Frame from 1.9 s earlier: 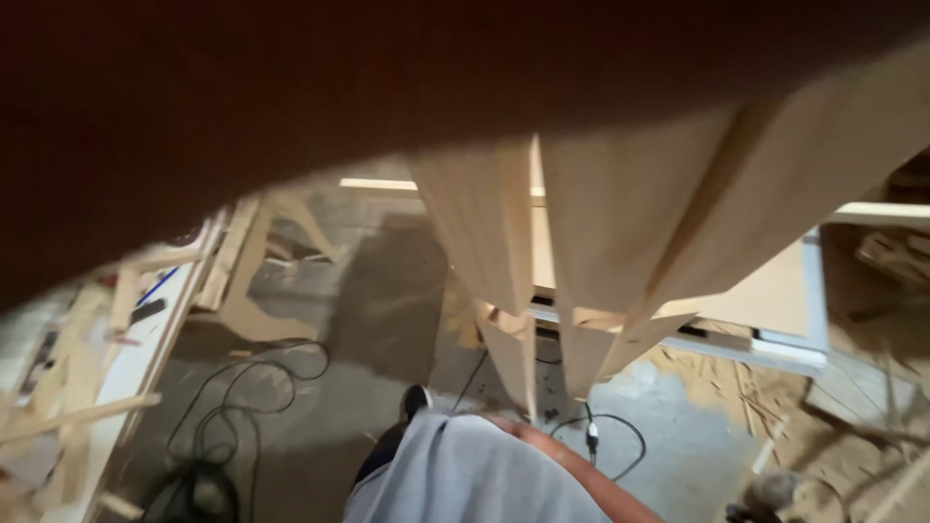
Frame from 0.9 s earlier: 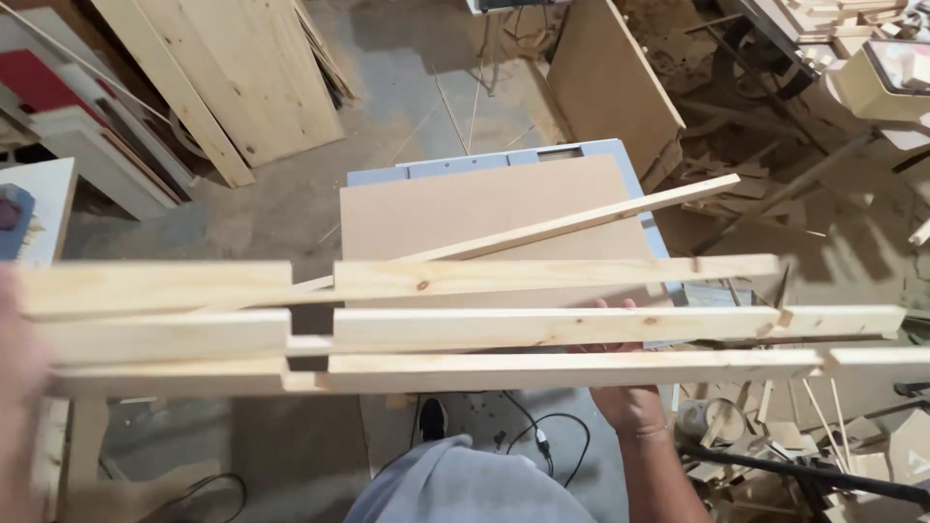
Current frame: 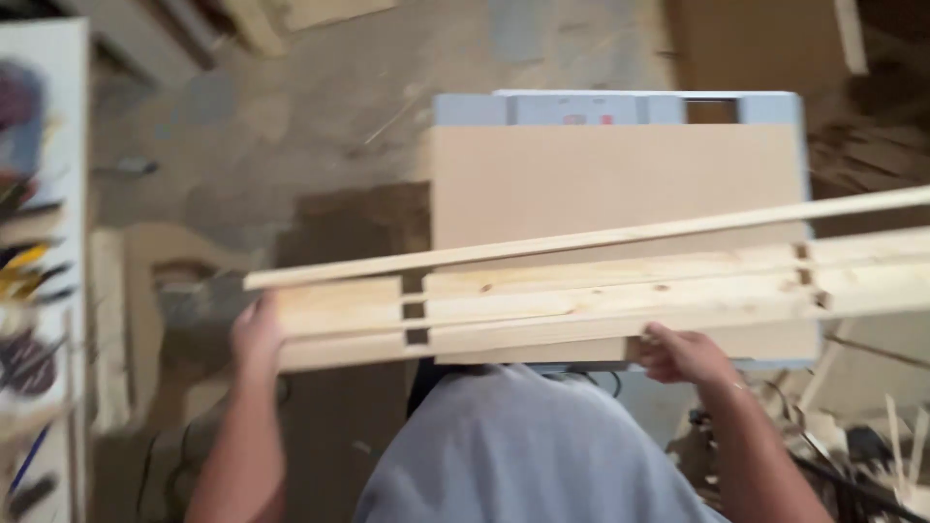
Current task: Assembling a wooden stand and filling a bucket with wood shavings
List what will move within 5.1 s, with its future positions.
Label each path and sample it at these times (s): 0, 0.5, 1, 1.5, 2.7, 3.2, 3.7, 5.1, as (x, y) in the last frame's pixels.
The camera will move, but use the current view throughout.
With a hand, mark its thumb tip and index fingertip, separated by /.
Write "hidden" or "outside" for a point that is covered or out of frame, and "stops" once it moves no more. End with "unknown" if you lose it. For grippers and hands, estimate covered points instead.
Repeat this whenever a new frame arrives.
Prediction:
notched pine slat: (610, 331) (594, 329) (602, 320) (602, 320) (597, 326) (595, 327) (591, 325) (578, 326)
notched pine slat: (610, 301) (587, 297) (597, 296) (597, 296) (592, 300) (591, 301) (595, 297) (573, 300)
notched pine slat: (610, 273) (584, 270) (594, 272) (594, 272) (594, 273) (595, 272) (589, 265) (589, 265)
notched pine slat: (603, 237) (603, 237) (581, 238) (593, 244) (584, 242) stops
left hand: (274, 290)/(270, 301) (268, 300)/(292, 330) (243, 256)/(222, 250) (276, 244)/(263, 236) (287, 303)/(292, 284) (295, 293)/(302, 302) (284, 320)/(299, 329) (255, 346)/(272, 333)
right hand: (647, 324)/(646, 348) (624, 351)/(630, 298) (642, 253)/(652, 227) (656, 265)/(655, 230) (592, 348)/(601, 289) (593, 343)/(600, 284) (589, 343)/(601, 293) (565, 299)/(586, 290)

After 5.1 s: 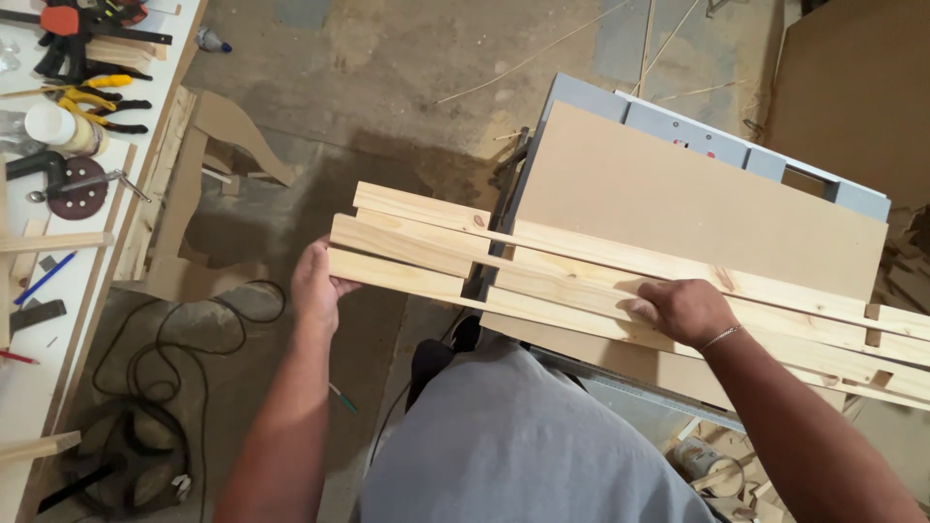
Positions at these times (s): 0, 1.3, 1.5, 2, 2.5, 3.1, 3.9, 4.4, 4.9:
notched pine slat: (632, 333) (654, 340) (652, 339) (648, 336) (645, 335) (640, 336) (639, 333) (638, 332) (625, 329)
notched pine slat: (635, 307) (664, 317) (658, 314) (655, 312) (651, 311) (647, 312) (646, 309) (645, 308) (632, 306)
left hand: (310, 243)/(326, 238) (362, 203)/(364, 197) (362, 209)/(356, 206) (350, 215)/(352, 218) (358, 218)/(358, 224) (353, 225)/(355, 234) (356, 222)/(358, 230) (356, 222)/(358, 231) (366, 231)/(368, 234)
right hand: (629, 303)/(648, 303) (653, 364)/(680, 315) (655, 368)/(678, 324) (643, 354)/(658, 329) (640, 358)/(662, 319) (642, 362)/(661, 319) (643, 362)/(661, 320) (645, 362)/(662, 321) (628, 362)/(650, 323)

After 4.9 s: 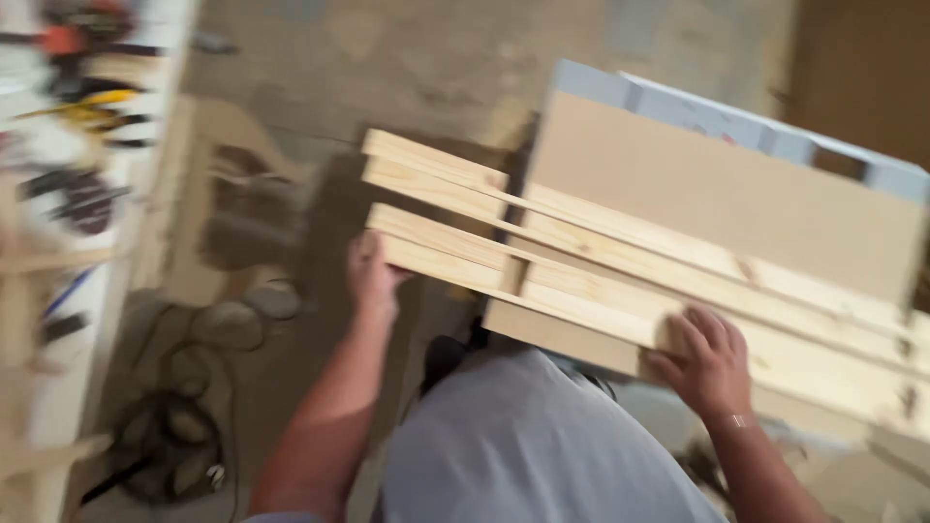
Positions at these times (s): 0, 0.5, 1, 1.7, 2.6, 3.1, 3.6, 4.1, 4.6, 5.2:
notched pine slat: (647, 331) (581, 338) (538, 307) (646, 345) stops
notched pine slat: (654, 307) (583, 336) (538, 301) (632, 317) stops
metal try square: (64, 328) (64, 328) (64, 328) (64, 328) outside outside outside (158, 249) (459, 257) (490, 256)
left hand: (377, 233)/(379, 234) (377, 338)/(385, 372) (323, 419)/(336, 438) (98, 355)/(91, 317) (76, 365)/(77, 358) outside outside (220, 406)/(195, 375) (347, 255)/(341, 259) (378, 253)/(375, 255)
right hand: (652, 360)/(675, 320) (574, 368)/(575, 314) (530, 336)/(527, 275) (362, 333)/(355, 310) (318, 342)/(325, 325) (294, 352)/(306, 330) (298, 356)/(308, 337) (276, 313)/(265, 312) (524, 273)/(523, 278) (543, 273)/(537, 278)

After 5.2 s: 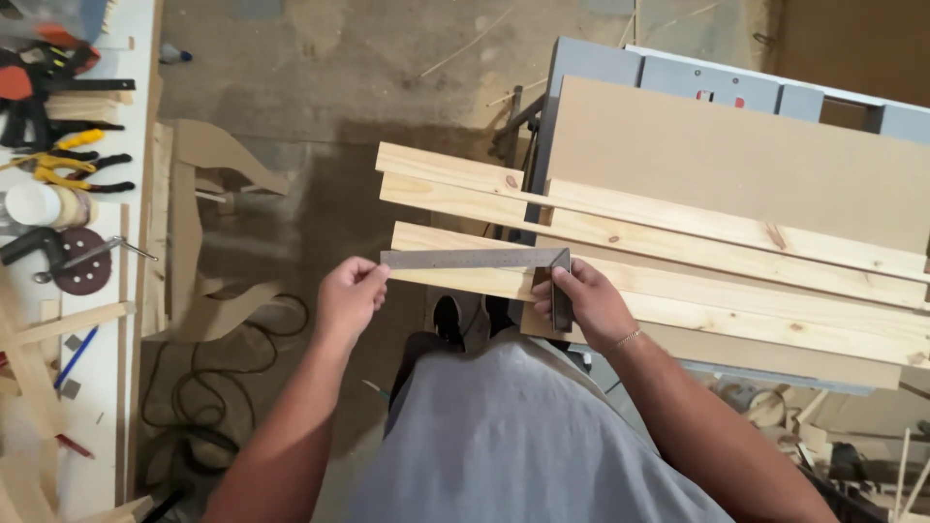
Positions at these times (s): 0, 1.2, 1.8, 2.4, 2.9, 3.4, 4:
notched pine slat: (697, 320) (697, 320) (697, 320) (648, 321) stops
metal try square: (501, 259) (476, 292) (466, 279) (470, 275) (467, 283) (466, 287) (462, 291)
left hand: (384, 269)/(381, 270) (351, 303)/(347, 293) (379, 274)/(354, 250) (391, 265)/(391, 268) (390, 275)/(392, 282) stops
right hand: (556, 269)/(550, 273) (547, 269)/(532, 254) (544, 260)/(539, 246) (542, 251)/(551, 245) (532, 274)/(518, 252) (537, 279)/(519, 247) (541, 288)/(520, 265)

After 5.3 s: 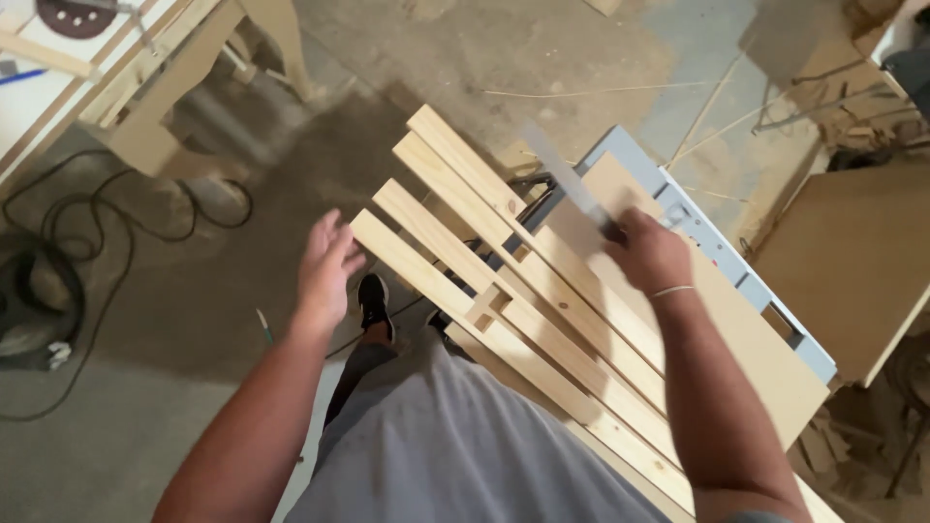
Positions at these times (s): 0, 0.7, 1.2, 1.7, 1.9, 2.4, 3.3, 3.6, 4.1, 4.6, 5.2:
notched pine slat: (573, 404) (544, 381) (490, 389) (276, 374) (55, 385) outside outside outside outside outside outside
metal try square: (581, 196) (638, 296) (481, 369) stops
wooden cross brace: outside outside outside outside outside outside (53, 330) (133, 306) (165, 326) (98, 324) (125, 331)
left hand: (349, 228)/(338, 216) (455, 293)/(457, 316) (353, 270)/(390, 288) outside/(88, 409) outside outside outside outside outside outside outside
right hand: (602, 253)/(620, 236) (656, 309)/(678, 296) (552, 452)/(550, 417) (379, 450)/(373, 445) (273, 443)/(278, 423) outside (40, 331)/(57, 326) (175, 338)/(144, 284) (189, 343)/(177, 314) (133, 336)/(101, 317) (136, 360)/(164, 328)

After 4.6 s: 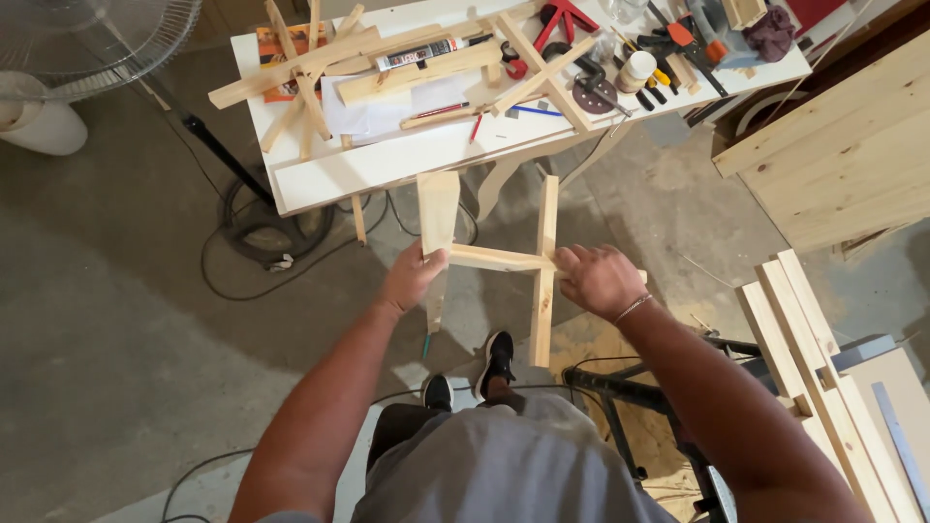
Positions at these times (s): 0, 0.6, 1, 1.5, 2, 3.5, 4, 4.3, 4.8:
notched pine slat: (437, 254) (446, 257) (448, 264) (461, 258) (461, 272) (492, 282) (496, 284) (501, 284) (523, 289)
wooden cross brace: (546, 264) (550, 278) (555, 279) (549, 280) (548, 265) (583, 283) (587, 299) (594, 300) (610, 305)
left hand: (447, 252)/(447, 241) (459, 258)/(456, 248) (463, 266)/(458, 253) (470, 268)/(452, 256) (467, 286)/(451, 273) (495, 294)/(470, 288) (507, 297)/(484, 283) (517, 303)/(495, 287) (533, 305)/(516, 291)
right hand: (565, 283)/(564, 261) (555, 299)/(573, 290) (558, 293)/(577, 285) (548, 297)/(569, 290) (557, 275)/(568, 267) (594, 297)/(603, 289) (595, 313)/(607, 307) (603, 316)/(615, 310) (620, 320)/(632, 315)

